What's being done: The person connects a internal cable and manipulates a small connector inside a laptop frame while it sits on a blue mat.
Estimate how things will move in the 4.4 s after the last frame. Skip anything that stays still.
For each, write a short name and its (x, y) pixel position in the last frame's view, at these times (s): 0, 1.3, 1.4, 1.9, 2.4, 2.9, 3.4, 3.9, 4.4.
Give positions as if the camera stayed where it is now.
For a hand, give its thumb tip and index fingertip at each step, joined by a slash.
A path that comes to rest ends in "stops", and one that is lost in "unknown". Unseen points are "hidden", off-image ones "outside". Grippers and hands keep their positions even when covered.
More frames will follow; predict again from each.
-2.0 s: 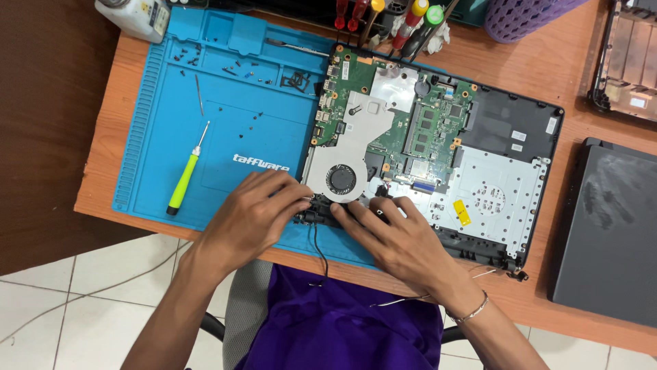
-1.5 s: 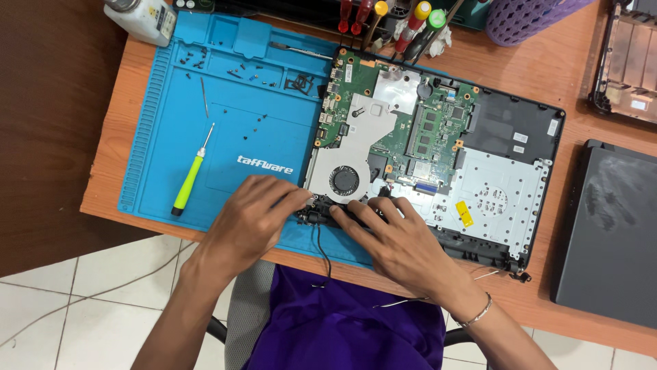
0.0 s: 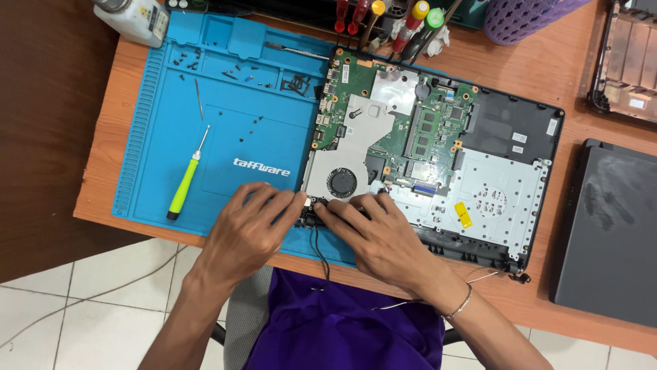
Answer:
left hand: (283, 213)/(297, 195) (301, 205)/(300, 193) (301, 203)/(299, 195) (301, 204)/(300, 195) (300, 203)/(298, 196) (299, 204)/(297, 197) (296, 204)/(298, 196) (295, 208)/(298, 191) (290, 207)/(300, 191)

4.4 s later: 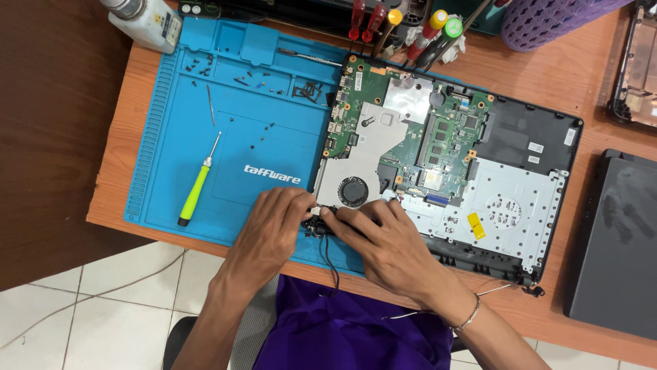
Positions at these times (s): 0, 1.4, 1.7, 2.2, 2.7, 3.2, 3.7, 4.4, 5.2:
right hand: (367, 247)/(327, 209) (353, 234)/(337, 212) (350, 233)/(333, 212) (343, 233)/(328, 215) (343, 234)/(326, 217) (342, 233)/(326, 217) (338, 231)/(333, 216) (334, 227)/(336, 215) (331, 231)/(328, 216)

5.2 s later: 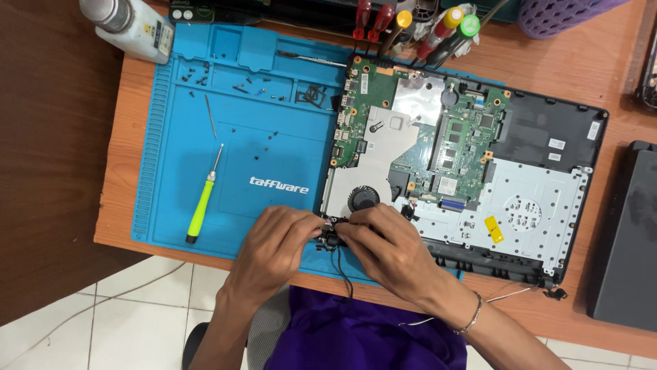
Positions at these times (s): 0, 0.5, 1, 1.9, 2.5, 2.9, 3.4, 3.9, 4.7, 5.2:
left hand: (316, 230)/(317, 221) (318, 226)/(320, 212) (320, 228)/(320, 214) (321, 231)/(323, 217) (347, 253)/(347, 231) (360, 229)/(361, 222) (361, 236)/(370, 228) (373, 235)/(372, 227) (366, 238)/(377, 234) (361, 241)/(373, 231)
right hand: (343, 240)/(340, 226) (344, 241)/(340, 224) (368, 241)/(367, 226) (418, 237)/(414, 224) (409, 246)/(404, 224) (408, 246)/(402, 224) (408, 245)/(405, 225) (408, 245)/(403, 225) (407, 244)/(405, 226) (406, 246)/(404, 234)

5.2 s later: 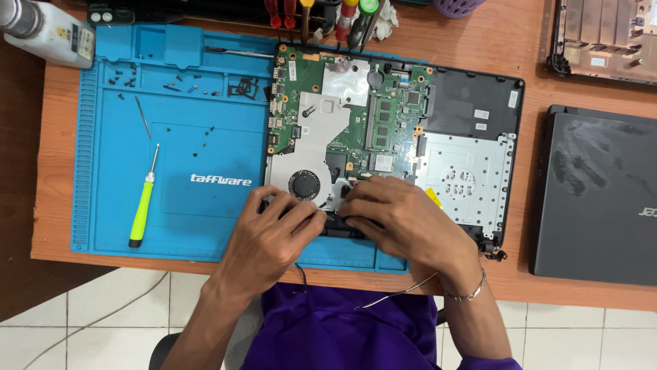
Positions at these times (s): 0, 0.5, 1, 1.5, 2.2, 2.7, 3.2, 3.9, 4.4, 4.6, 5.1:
small silver connector with black cable: hidden hidden hidden hidden (268, 219) (271, 206) stops
left hand: (309, 226)/(318, 215) (308, 232)/(317, 217) (306, 238)/(317, 220) (291, 234)/(299, 209) (265, 228)/(268, 211) (268, 210)/(270, 200) (265, 216)/(266, 202) (258, 214)/(264, 197) (262, 212)/(264, 196) (258, 217)/(264, 197) (257, 218)/(264, 200)
right hand: (351, 226)/(348, 214) (351, 232)/(339, 219) (352, 245)/(343, 227) (350, 233)/(333, 218) (340, 238)/(320, 215) (339, 240)/(312, 214) (333, 240)/(302, 209) (325, 233)/(299, 212) (328, 234)/(289, 206) stops

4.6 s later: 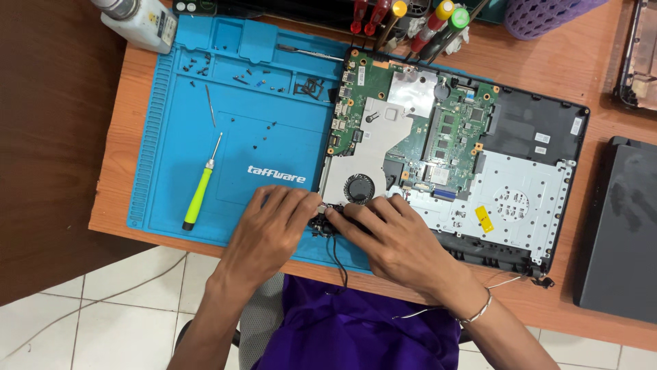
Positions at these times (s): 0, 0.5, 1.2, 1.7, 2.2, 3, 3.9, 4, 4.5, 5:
left hand: (303, 215)/(313, 195) (302, 216)/(313, 199) (312, 212)/(312, 195) (308, 212)/(311, 196) (299, 216)/(313, 193) (296, 219)/(313, 195) (292, 223)/(314, 197) (289, 228)/(312, 205) (306, 215)/(308, 206) (314, 212)/(309, 203)

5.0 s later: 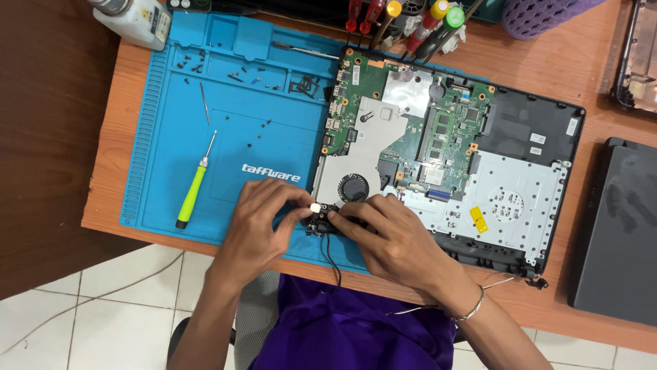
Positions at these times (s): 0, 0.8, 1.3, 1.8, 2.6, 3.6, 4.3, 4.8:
left hand: (311, 211)/(306, 202) (310, 212)/(307, 203) (312, 212)/(307, 208) (312, 217)/(311, 211) (308, 216)/(305, 214) stops
right hand: (362, 238)/(333, 214) (360, 236)/(332, 210) (354, 236)/(331, 210) (351, 231)/(331, 207) stops

